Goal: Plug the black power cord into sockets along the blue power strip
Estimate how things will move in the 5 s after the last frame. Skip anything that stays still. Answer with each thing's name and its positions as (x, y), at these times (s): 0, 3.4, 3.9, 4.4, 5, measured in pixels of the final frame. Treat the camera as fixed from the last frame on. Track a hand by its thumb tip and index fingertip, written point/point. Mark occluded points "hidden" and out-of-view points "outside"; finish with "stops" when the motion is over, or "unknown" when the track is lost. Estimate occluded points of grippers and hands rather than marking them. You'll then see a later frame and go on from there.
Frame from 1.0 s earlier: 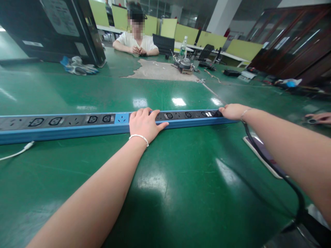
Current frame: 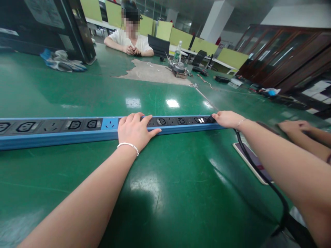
black power cord with plug: (263, 176) (210, 157) (210, 157) (221, 168) (227, 170)
right hand: (214, 114)/(219, 120) (190, 115)/(192, 120) (189, 116)/(193, 121) (189, 115)/(192, 121) (200, 104)/(203, 113)

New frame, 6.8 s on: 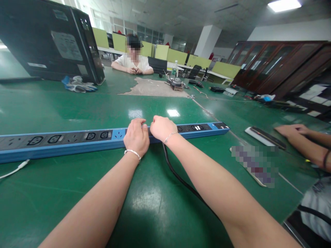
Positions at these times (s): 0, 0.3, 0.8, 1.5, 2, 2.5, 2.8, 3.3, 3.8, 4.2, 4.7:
black power cord with plug: (184, 183) (175, 177) (174, 176) (174, 178) (178, 185) (171, 185) (171, 187) (174, 189) (173, 188) (177, 190) (174, 190)
left hand: (144, 125)/(145, 121) (144, 126)/(145, 122) (144, 127)/(146, 123) (148, 130)/(149, 125) (148, 129)/(151, 126) (156, 128)/(150, 128) stops
right hand: (152, 124)/(152, 126) (149, 127)/(151, 127) (147, 127)/(150, 127) (150, 126)/(150, 127) (170, 126)/(166, 126) stops

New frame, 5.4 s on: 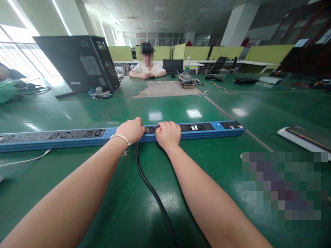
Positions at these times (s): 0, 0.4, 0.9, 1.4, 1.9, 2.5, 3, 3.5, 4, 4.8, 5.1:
black power cord with plug: (153, 191) (153, 191) (154, 191) (156, 190) (116, 179) (101, 189) (101, 189) (106, 193) stops
left hand: (142, 127)/(140, 127) (142, 126)/(139, 126) (142, 126)/(140, 126) (142, 127)/(141, 126) (114, 105)/(111, 103) (101, 128)/(103, 127) (109, 128)/(107, 128) (111, 130)/(108, 128) (111, 130)/(110, 128) stops

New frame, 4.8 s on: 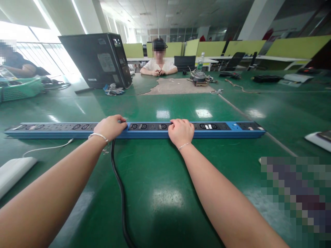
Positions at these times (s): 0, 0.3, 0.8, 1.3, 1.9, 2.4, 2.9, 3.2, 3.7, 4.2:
black power cord with plug: (121, 184) (119, 183) (121, 184) (122, 184) (111, 176) (66, 182) (77, 179) (77, 179) (78, 180) (80, 181)
left hand: (128, 124)/(125, 123) (128, 125)/(126, 124) (128, 124)/(125, 123) (127, 124)/(125, 123) (101, 106)/(99, 106) (79, 116)/(72, 126) (93, 119)/(85, 124) (96, 120)/(86, 128) (96, 122)/(86, 127) (92, 127)/(87, 122)

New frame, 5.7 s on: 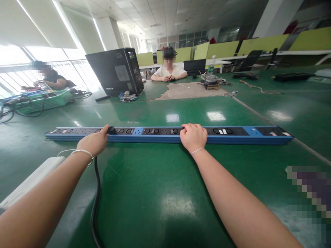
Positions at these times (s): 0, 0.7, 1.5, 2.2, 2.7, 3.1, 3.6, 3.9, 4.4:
black power cord with plug: (99, 185) (100, 185) (100, 184) (101, 185) (101, 185) (101, 185) (101, 182) (100, 180) (111, 178)
left hand: (108, 133)/(107, 126) (108, 134)/(106, 126) (107, 133)/(108, 125) (109, 133)/(108, 126) (108, 133)/(107, 126) (108, 133)/(107, 126) (111, 129)/(108, 128) (109, 126)/(105, 125) (119, 122)/(117, 122)

